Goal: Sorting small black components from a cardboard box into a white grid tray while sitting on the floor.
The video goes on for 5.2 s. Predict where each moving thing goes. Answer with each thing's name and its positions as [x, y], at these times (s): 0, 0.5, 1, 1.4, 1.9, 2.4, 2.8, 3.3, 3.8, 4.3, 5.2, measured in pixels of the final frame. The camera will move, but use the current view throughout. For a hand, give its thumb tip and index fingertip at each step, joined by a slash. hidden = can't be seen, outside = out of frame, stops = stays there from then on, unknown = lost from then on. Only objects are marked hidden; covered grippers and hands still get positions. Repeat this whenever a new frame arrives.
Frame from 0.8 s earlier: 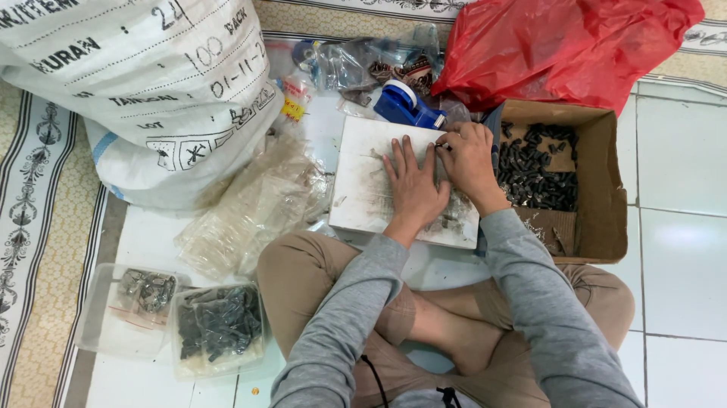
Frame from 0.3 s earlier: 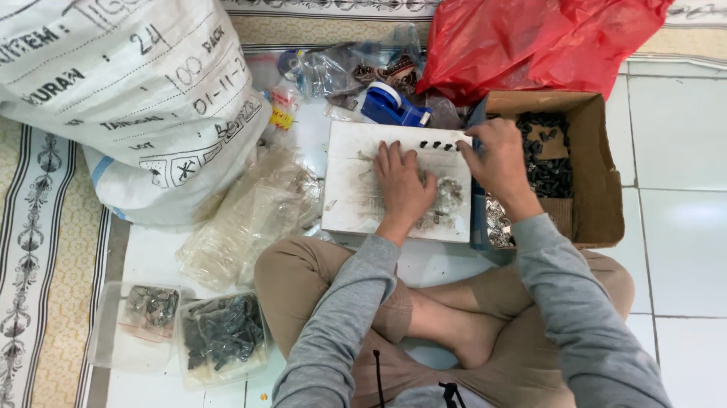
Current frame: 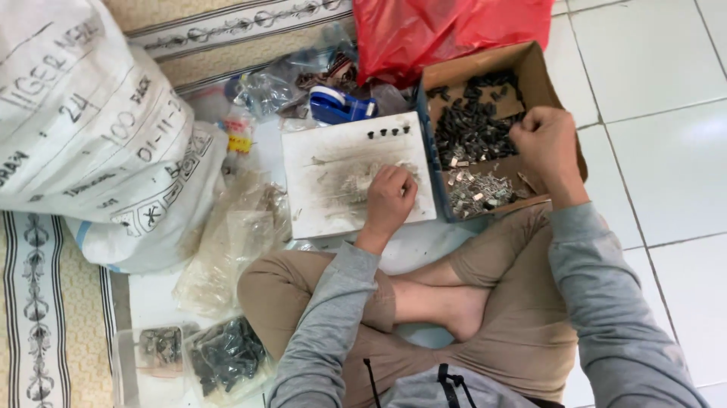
small black plastic component: hidden hidden hidden [471, 131] [448, 146] [423, 163] [400, 178] [405, 171] [406, 171] [405, 176] [377, 149]
small silver metal clip: hidden hidden hidden hidden hidden [486, 154] [449, 155] [410, 167] [409, 169] hidden hidden
left hand: [414, 179]/[407, 191] [467, 172]/[472, 158] [455, 128]/[456, 129] [479, 134]/[482, 128] [482, 150]/[484, 144] [484, 155]/[484, 150] [398, 184]/[398, 173] [401, 175]/[402, 168] [401, 176]/[401, 168] [401, 178]/[402, 170] [366, 168]/[358, 150]
right hand: [517, 128]/[525, 134] [474, 176]/[477, 164] [477, 161]/[479, 149] [491, 140]/[489, 133] [496, 146]/[493, 150] [496, 141]/[493, 143] [455, 160]/[456, 152] [415, 172]/[415, 164] [412, 173]/[411, 165] [412, 180]/[407, 175] [383, 145]/[380, 140]

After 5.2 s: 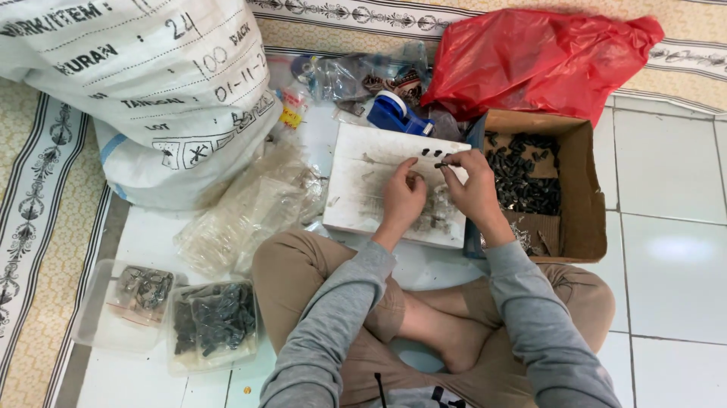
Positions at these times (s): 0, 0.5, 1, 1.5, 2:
small black plastic component: [438, 165] [414, 148] stops
left hand: [420, 179]/[416, 161] [414, 172]/[404, 148] [415, 174]/[407, 151] [455, 198]/[450, 204] [497, 212]/[503, 203]
right hand: [446, 164]/[445, 159] [418, 150]/[419, 145] [419, 155]/[417, 141] [529, 179]/[532, 181] [511, 229]/[513, 217]

